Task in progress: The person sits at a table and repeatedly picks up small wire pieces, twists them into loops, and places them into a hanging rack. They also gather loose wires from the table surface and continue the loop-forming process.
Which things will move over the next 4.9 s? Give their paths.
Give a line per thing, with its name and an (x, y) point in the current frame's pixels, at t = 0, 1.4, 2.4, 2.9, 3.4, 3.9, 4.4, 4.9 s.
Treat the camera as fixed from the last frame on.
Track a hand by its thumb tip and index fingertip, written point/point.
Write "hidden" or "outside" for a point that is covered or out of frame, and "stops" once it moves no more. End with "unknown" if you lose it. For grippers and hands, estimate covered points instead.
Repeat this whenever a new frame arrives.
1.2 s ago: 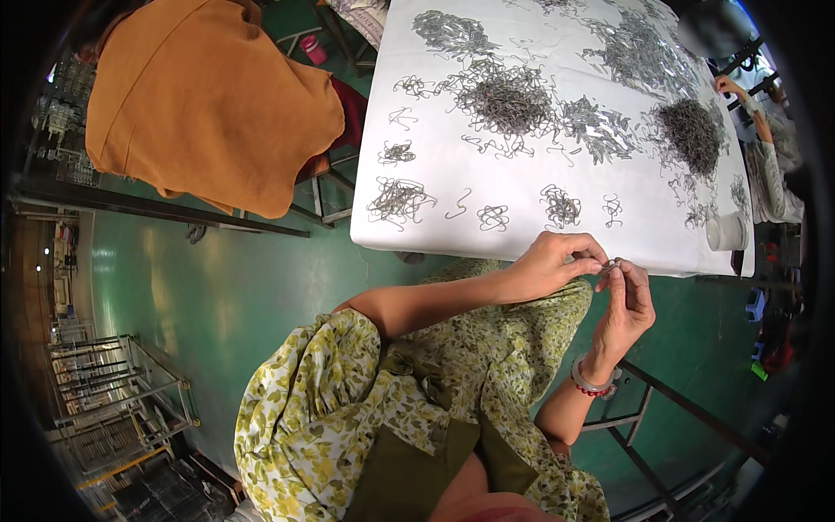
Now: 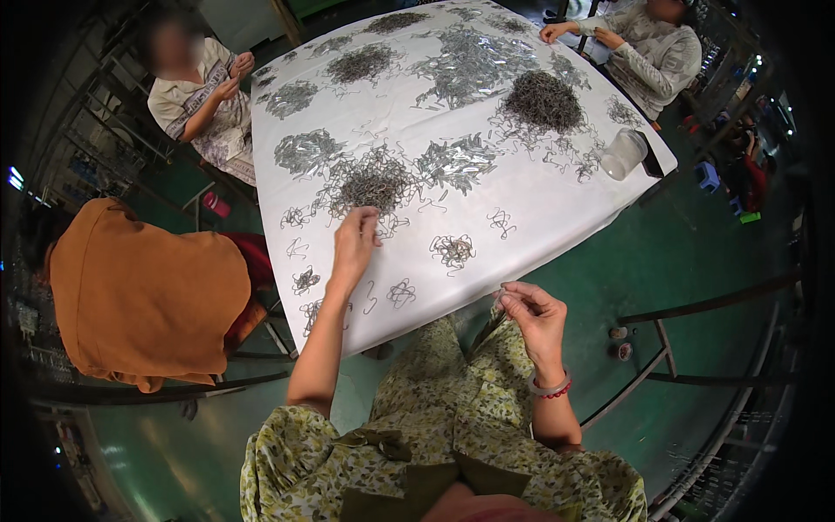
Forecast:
small bunch of metal wire hooks: (500, 294) (497, 284) (491, 286) (514, 276) (519, 281) (524, 271) (523, 286) (523, 292)
left hand: (376, 223)/(376, 220) (491, 281)/(494, 281) (482, 289)/(485, 284) (504, 283)/(506, 274) (495, 286)/(493, 259) (413, 210)/(412, 209) (468, 253)/(471, 246) (517, 298)/(519, 295)
right hand: (503, 298)/(504, 285) (503, 291)/(505, 283) (468, 205)/(466, 200) (522, 277)/(522, 271) (521, 285)/(527, 272) (520, 285)/(529, 265) (523, 297)/(527, 283) (525, 302)/(529, 289)

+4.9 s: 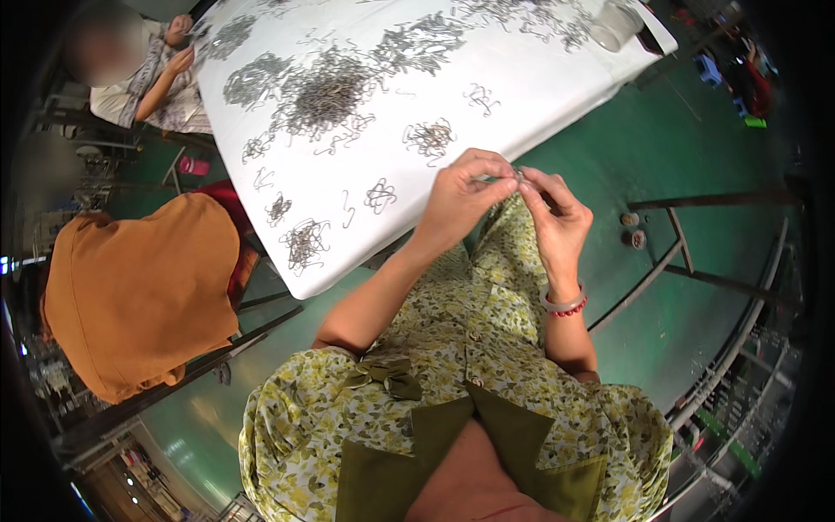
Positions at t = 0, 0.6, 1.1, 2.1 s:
small bunch of metal wire hooks: (518, 176) (504, 177) (504, 186) (508, 195)
left hand: (511, 183)/(513, 180) (497, 187)/(497, 178) (502, 193)/(501, 184) (506, 202)/(503, 194)
right hand: (522, 188)/(525, 172) (454, 75)/(444, 58) (427, 70)/(413, 62) (505, 132)/(505, 121)

